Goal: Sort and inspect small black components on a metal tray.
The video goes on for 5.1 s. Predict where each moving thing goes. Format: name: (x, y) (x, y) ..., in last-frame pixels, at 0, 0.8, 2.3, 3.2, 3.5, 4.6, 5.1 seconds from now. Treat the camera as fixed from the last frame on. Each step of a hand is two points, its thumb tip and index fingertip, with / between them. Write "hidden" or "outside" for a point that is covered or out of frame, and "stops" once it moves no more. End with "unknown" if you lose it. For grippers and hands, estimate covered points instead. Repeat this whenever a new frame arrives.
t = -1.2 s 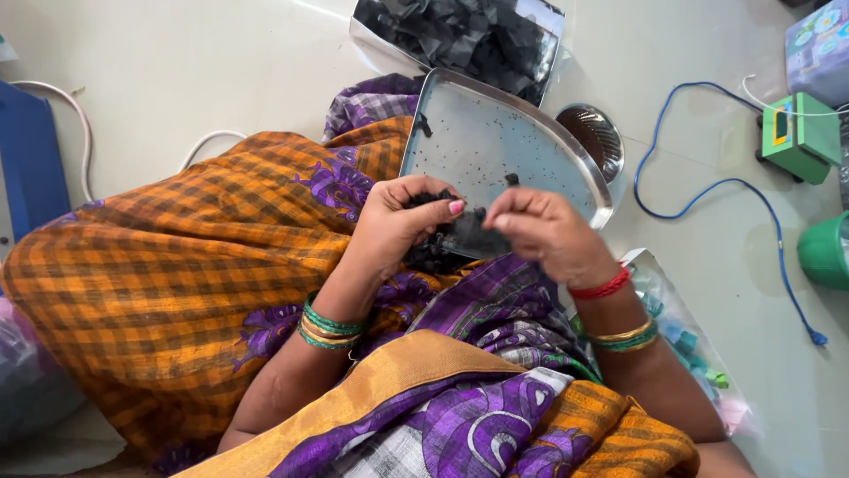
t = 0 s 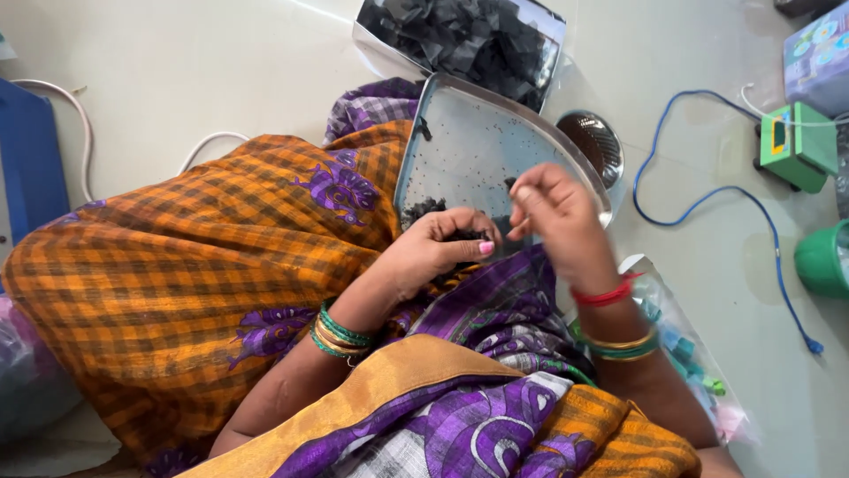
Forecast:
bunch of black fabric petals: (438, 223) (442, 248) (436, 238) (424, 231) (419, 232) (422, 237) (436, 219)
left hand: (491, 248)/(494, 246) (468, 214)/(462, 206) (446, 199)/(436, 188) (444, 199)/(442, 199) (436, 194)/(432, 196) (447, 205)/(447, 199) (454, 204)/(455, 200)
right hand: (523, 189)/(516, 192) (473, 248)/(477, 178) (496, 251)/(464, 200) (576, 177)/(571, 169) (503, 183)/(516, 176) (504, 213)/(499, 216) (468, 211)/(461, 211)

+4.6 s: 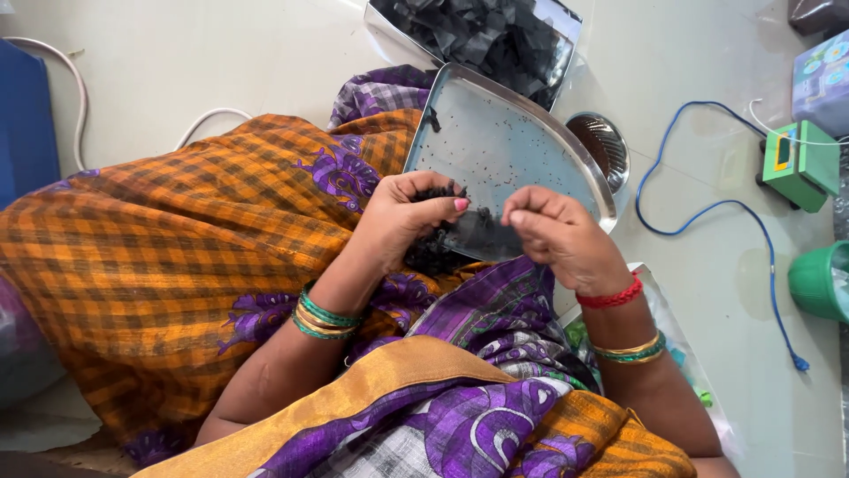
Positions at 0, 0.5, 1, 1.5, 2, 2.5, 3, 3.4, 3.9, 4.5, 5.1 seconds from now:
bunch of black fabric petals: (431, 234) (448, 216) (440, 217) (451, 221) (446, 227) (441, 227) (426, 223) (440, 223) (430, 224) (430, 224) (472, 217)
left hand: (459, 204)/(459, 197) (467, 203)/(467, 198) (450, 178)/(443, 180) (477, 214)/(478, 213) (458, 203)/(451, 190) (448, 189)/(457, 182) (422, 176)/(424, 173) (443, 195)/(442, 183) (445, 193)/(441, 181) (450, 186)/(453, 179) (495, 225)/(504, 209)
right hand: (517, 216)/(510, 218) (479, 211)/(471, 210) (510, 193)/(502, 200) (557, 170)/(549, 164) (515, 236)/(533, 140) (487, 237)/(462, 204) (587, 213)/(582, 172) (493, 233)/(530, 126) (489, 238)/(460, 196) (588, 247)/(572, 221) (462, 285)/(476, 192)

